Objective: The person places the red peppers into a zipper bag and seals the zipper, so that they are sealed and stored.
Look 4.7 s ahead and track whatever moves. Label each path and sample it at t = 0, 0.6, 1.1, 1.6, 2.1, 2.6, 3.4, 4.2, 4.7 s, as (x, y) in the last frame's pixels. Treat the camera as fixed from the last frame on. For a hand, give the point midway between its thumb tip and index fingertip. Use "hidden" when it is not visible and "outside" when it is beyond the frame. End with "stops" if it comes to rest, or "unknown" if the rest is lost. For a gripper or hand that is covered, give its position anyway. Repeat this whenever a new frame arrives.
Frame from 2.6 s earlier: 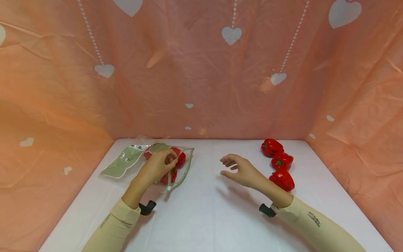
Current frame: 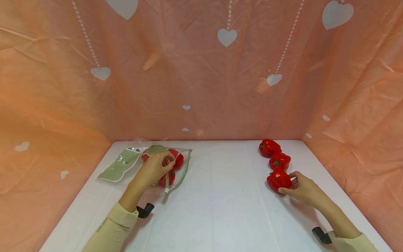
red bell pepper: (279, 181) (272, 179) (258, 175) (249, 172) (234, 172) (221, 174) (202, 175) (187, 177) (181, 177)
right hand: (282, 184) (274, 181) (261, 178) (252, 175) (236, 175) (223, 176) (203, 177) (189, 178) (184, 178)

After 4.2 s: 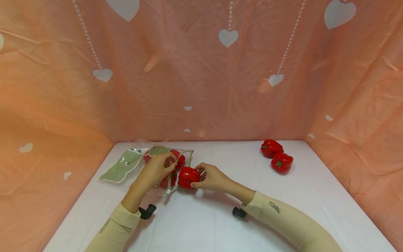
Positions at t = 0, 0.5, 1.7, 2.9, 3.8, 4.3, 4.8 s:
red bell pepper: (189, 178) (183, 178) (178, 178) (173, 176) (171, 177) stops
right hand: (190, 179) (186, 179) (182, 178) (176, 177) (172, 175) (177, 173) (197, 167)

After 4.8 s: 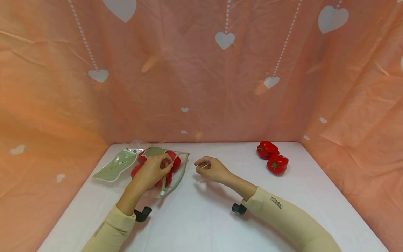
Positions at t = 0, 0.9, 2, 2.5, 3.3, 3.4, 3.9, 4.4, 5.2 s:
red bell pepper: (277, 164) (277, 164) (277, 164) (278, 164) (275, 165) (274, 165) (269, 166) (261, 166) (241, 166)
right hand: (194, 169) (241, 158) (272, 160) (273, 162) (277, 164) (277, 165) (272, 165) (263, 165) (244, 167)

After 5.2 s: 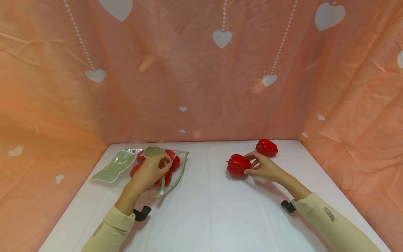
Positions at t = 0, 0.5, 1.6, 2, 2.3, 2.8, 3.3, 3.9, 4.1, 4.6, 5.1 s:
red bell pepper: (239, 165) (226, 168) (202, 171) (192, 174) (187, 175) (183, 176) (181, 175) (179, 174) (177, 175) stops
right hand: (243, 165) (229, 168) (205, 172) (195, 174) (190, 176) (187, 176) (186, 177) (183, 175) (182, 175) (181, 175) (178, 175)

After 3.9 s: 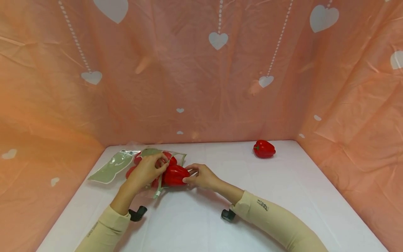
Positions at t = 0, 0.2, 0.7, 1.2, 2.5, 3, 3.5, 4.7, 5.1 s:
red bell pepper: (176, 176) (174, 176) (174, 176) (172, 176) (168, 175) (167, 175) (165, 175) stops
right hand: (181, 176) (180, 176) (178, 177) (176, 176) (172, 175) (170, 174) (168, 174) (166, 173) (164, 174)

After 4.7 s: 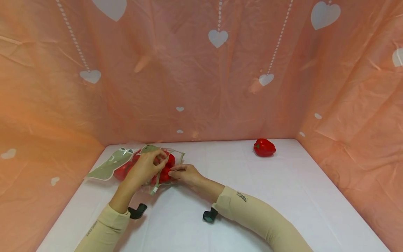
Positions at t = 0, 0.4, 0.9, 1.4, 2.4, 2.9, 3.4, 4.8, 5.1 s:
right hand: (166, 173) (164, 174) (161, 175) (167, 174) (200, 162) (225, 157) (247, 150) (263, 146) (265, 147)

